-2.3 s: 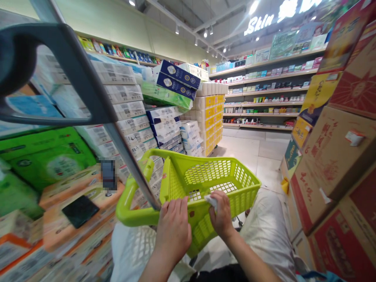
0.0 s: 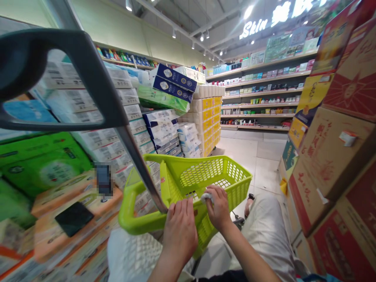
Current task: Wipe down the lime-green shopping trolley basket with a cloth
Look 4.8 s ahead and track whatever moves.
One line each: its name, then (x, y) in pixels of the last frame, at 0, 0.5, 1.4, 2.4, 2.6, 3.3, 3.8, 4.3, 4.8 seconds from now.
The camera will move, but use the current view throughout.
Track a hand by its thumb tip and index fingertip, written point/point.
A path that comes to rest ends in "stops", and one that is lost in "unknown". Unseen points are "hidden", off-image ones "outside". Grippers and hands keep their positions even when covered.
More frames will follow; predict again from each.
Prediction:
small white cloth: (207, 197) (199, 201) (199, 199) (200, 199) (194, 202) (193, 201) (191, 203) (191, 202) (193, 200)
right hand: (208, 198)/(203, 194) (199, 204)/(196, 198) (201, 204)/(193, 195) (203, 203)/(195, 193) (199, 205)/(191, 196) stops

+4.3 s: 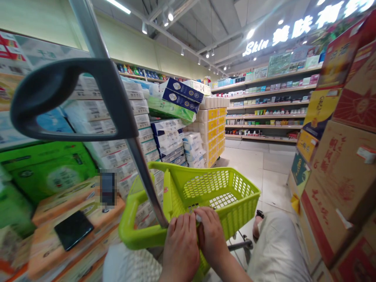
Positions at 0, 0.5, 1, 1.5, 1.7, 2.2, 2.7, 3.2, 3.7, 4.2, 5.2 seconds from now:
lime-green shopping trolley: (201, 200) (201, 199) (201, 196) (200, 194) (200, 193) (200, 192) (200, 190) (200, 191) (200, 192) (200, 191) (197, 195)
small white cloth: (199, 219) (200, 216) (199, 208) (200, 199) (200, 199) (195, 196) (195, 196) (194, 192) (193, 192) (196, 195) (208, 200)
left hand: (193, 235)/(195, 216) (192, 234)/(194, 214) (188, 224)/(191, 206) (188, 213)/(190, 199) (187, 211)/(189, 197) (187, 209)/(189, 196) (188, 208)/(190, 196) (189, 209)/(189, 197) (188, 210)/(190, 199) (186, 210)/(189, 198) (195, 217)/(196, 199)
right hand: (204, 223)/(195, 212) (205, 222)/(196, 210) (204, 213)/(195, 202) (205, 204)/(197, 195) (206, 203)/(197, 194) (199, 201)/(191, 193) (200, 200)/(192, 193) (196, 194)/(190, 189) (193, 194)/(187, 190) (199, 198)/(194, 198) (213, 204)/(205, 197)

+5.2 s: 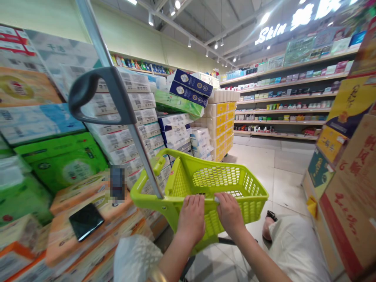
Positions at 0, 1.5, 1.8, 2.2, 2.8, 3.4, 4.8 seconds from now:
small white cloth: (217, 199) (215, 203) (219, 203) (223, 205) (227, 204) (221, 205) (229, 207)
left hand: (204, 216)/(204, 197) (199, 216)/(200, 196) (201, 218)/(200, 198) (201, 220)/(200, 200) (201, 219)/(202, 200) (202, 220)/(201, 201) (207, 224)/(207, 205)
right hand: (222, 203)/(213, 196) (221, 207)/(212, 197) (225, 207)/(216, 198) (228, 209)/(220, 200) (230, 208)/(222, 199) (224, 210)/(216, 200) (234, 211)/(225, 202)

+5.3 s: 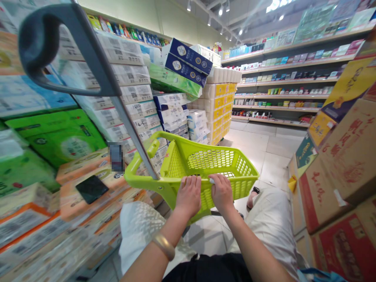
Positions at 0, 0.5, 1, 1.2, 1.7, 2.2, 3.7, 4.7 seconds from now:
lime-green shopping trolley: (201, 172) (201, 172) (200, 173) (198, 172) (195, 172) stops
small white cloth: (212, 181) (209, 181) (231, 178) (235, 179) (222, 183) (208, 184) (221, 186) (207, 183)
left hand: (198, 193)/(200, 179) (198, 193)/(200, 179) (195, 194)/(199, 179) (192, 192)/(196, 179) (205, 196)/(209, 180) (204, 195)/(206, 182) stops
right hand: (215, 184)/(208, 176) (213, 184)/(206, 177) (233, 181)/(227, 175) (237, 181)/(232, 176) (227, 186)/(219, 178) (213, 186)/(205, 179) (226, 190)/(218, 181) (210, 185)/(204, 180)

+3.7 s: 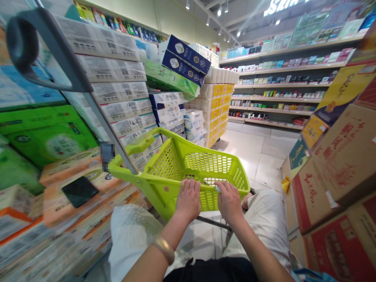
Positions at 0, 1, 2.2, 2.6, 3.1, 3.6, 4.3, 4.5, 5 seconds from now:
small white cloth: (217, 188) (203, 185) (204, 187) (215, 188) (229, 192) (215, 193) (225, 195) (239, 195) (240, 197)
right hand: (223, 192)/(214, 183) (207, 187)/(200, 182) (209, 190)/(200, 184) (220, 192)/(212, 184) (233, 196)/(225, 186) (220, 196)/(211, 185) (228, 197)/(221, 188) (240, 198)/(234, 191) (239, 198)/(233, 193)

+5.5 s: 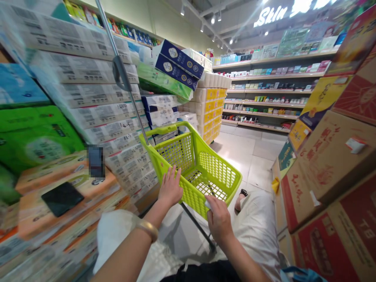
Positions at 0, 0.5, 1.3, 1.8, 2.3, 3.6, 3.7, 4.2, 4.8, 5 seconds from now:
small white cloth: (208, 204) (205, 207) (219, 195) (218, 199) (210, 203) (208, 203) (212, 201) (218, 200) (215, 201) (208, 200)
left hand: (178, 187)/(180, 170) (190, 213)/(192, 192) (189, 205)/(189, 187) (186, 206)/(187, 189) (182, 211)/(189, 194) (184, 208)/(189, 193) stops
right hand: (212, 210)/(204, 196) (211, 209)/(201, 199) (223, 199)/(217, 189) (220, 202)/(213, 193) (212, 205)/(205, 198) (211, 205)/(203, 197) (215, 204)/(208, 195) (220, 202)/(213, 194) (218, 202)/(210, 195) (211, 204)/(203, 195)

